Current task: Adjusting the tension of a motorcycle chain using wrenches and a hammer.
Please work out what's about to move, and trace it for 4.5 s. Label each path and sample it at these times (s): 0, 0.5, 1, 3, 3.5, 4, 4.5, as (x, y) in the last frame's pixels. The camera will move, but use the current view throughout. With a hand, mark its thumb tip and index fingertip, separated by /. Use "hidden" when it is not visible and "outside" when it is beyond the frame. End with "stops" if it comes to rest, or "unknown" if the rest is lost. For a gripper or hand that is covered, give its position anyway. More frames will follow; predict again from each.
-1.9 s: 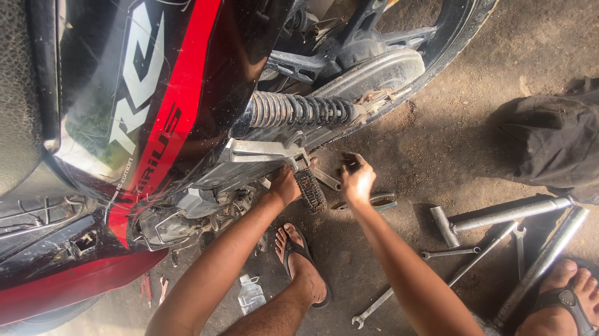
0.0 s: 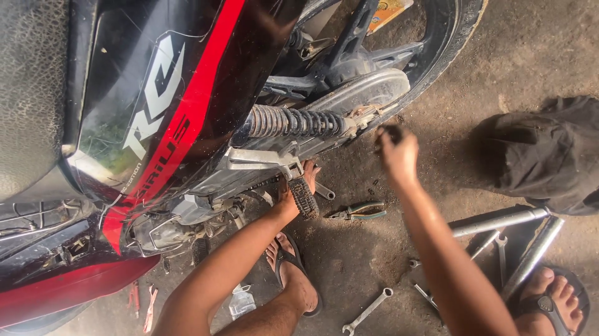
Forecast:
motorcycle drive chain: (263, 184) (273, 180) (277, 185) (280, 183) (295, 179) (280, 183) (280, 180)
motorcycle rear wheel: (365, 61) (357, 58) (360, 58) (357, 68) (349, 72) (352, 59) (353, 60)
left hand: (291, 173)/(311, 165) (315, 165)/(325, 156) (355, 169)/(355, 166) (279, 199)/(267, 205) (270, 178)/(273, 177) (292, 180)/(293, 180) (298, 184)/(304, 175)
right hand: (385, 126)/(385, 124) outside (446, 0)/outside outside outside outside outside

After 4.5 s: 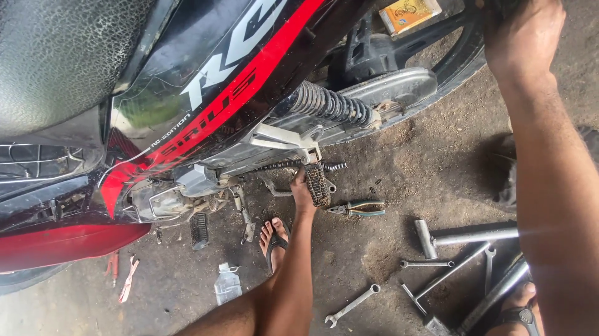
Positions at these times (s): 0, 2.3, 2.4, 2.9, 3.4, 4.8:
motorcycle drive chain: (288, 165) (344, 159) (349, 158) (376, 175) (344, 189) (344, 189)
motorcycle rear wheel: (384, 56) hidden (376, 104) stops
steel-handled hammer: (493, 297) (493, 297) (493, 297) (493, 297) (493, 297) (372, 322)
pliers with teal and yellow grips: (358, 209) (358, 209) (358, 209) (358, 209) (349, 209) (329, 276)
left hand: (305, 171)/(312, 164) (398, 161)/(395, 163) (402, 159)/(399, 161) (375, 155)/(362, 161) (382, 223)/(380, 210) (267, 282)/(264, 258)

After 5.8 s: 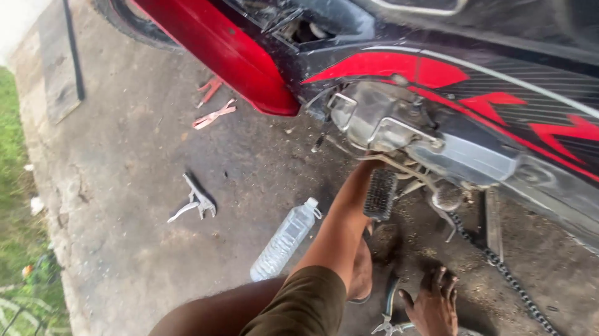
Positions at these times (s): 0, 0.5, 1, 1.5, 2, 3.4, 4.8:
left hand: (297, 152)/(298, 136) (310, 185)/(311, 175) (315, 265)/(309, 258) outside/(411, 333) (401, 320)/(403, 302) unknown
right hand: (399, 293)/(435, 270) (405, 295)/(436, 273) (393, 288)/(400, 288) (420, 319)/(415, 319) outside (437, 247)/(446, 228) (544, 329)/(518, 327)

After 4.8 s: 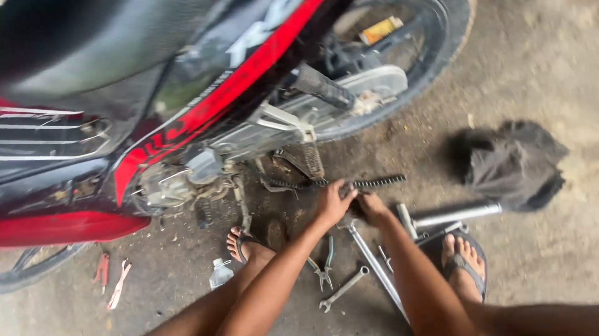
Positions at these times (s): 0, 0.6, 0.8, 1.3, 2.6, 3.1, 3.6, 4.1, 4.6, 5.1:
motorcycle drive chain: (360, 184) (369, 184) (369, 170) (341, 192) (289, 208) (308, 214) (282, 201) (280, 204) (277, 197) (272, 201)
small metal nut: hidden hidden hidden (426, 192) (392, 186) hidden hidden hidden hidden hidden
left hand: (356, 194)/(345, 183) (359, 189)/(358, 182) (359, 167)/(354, 162) (344, 177)/(337, 176) (349, 210)/(347, 202) (323, 202)/(321, 186) (343, 192)/(340, 190) (329, 185)/(323, 185) (340, 175)/(331, 171) (334, 187)/(322, 181)
right hand: (353, 186)/(351, 198) (406, 181)/(402, 176) (393, 183)/(395, 179) (357, 217)/(363, 219) (388, 197)/(390, 193) (346, 215)/(345, 209) (342, 203)/(347, 188) (352, 207)/(350, 202) (346, 196)/(351, 192) (351, 214)/(353, 209)

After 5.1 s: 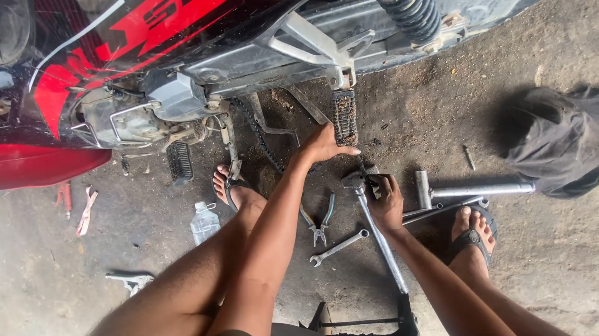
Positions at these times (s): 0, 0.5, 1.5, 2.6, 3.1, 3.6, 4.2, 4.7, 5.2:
T-shaped metal pipe mallet: (468, 190) (468, 190) (468, 190) (392, 192) (388, 193) (385, 189) (434, 173) (443, 160) (443, 160)
right hand: (366, 184)/(369, 179) (361, 182)/(365, 179) (365, 185)/(375, 176) (389, 203)/(397, 198) (387, 203)/(391, 196) (385, 211)/(391, 197) (410, 173)/(421, 164) (363, 184)/(367, 182) (365, 188)/(370, 187)

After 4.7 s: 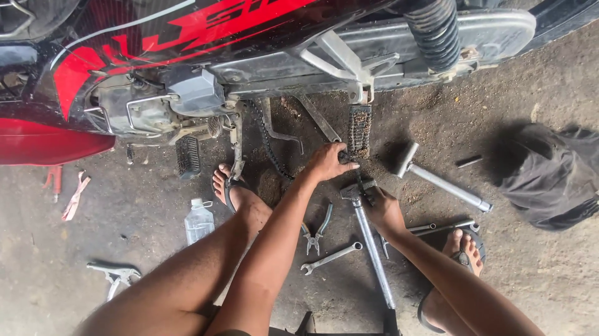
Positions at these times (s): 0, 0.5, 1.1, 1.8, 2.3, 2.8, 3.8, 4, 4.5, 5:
motorcycle drive chain: (277, 162) (276, 164) (275, 166) (274, 165) (272, 164) (275, 163) (293, 158) (356, 158) (338, 172) (348, 160)
T-shaped metal pipe mallet: (442, 183) (442, 183) (436, 183) (391, 210) (392, 203) (405, 209) (447, 181) stops
left hand: (356, 166)/(344, 156) (356, 168)/(346, 161) (355, 169)/(345, 160) (357, 170)/(346, 160) (358, 171)/(345, 155) (361, 171)/(348, 158) (381, 175)/(370, 144) (350, 177)/(335, 156) (319, 207)/(318, 190) (322, 162)/(315, 157)
right hand: (363, 198)/(367, 196) (364, 202)/(369, 202) (427, 187)/(437, 175) (393, 220)/(399, 221) (396, 221)/(399, 213) (406, 224)/(407, 205) (361, 193)/(366, 191) (359, 192)/(366, 189) (358, 188)/(366, 188) (362, 196)/(367, 195)

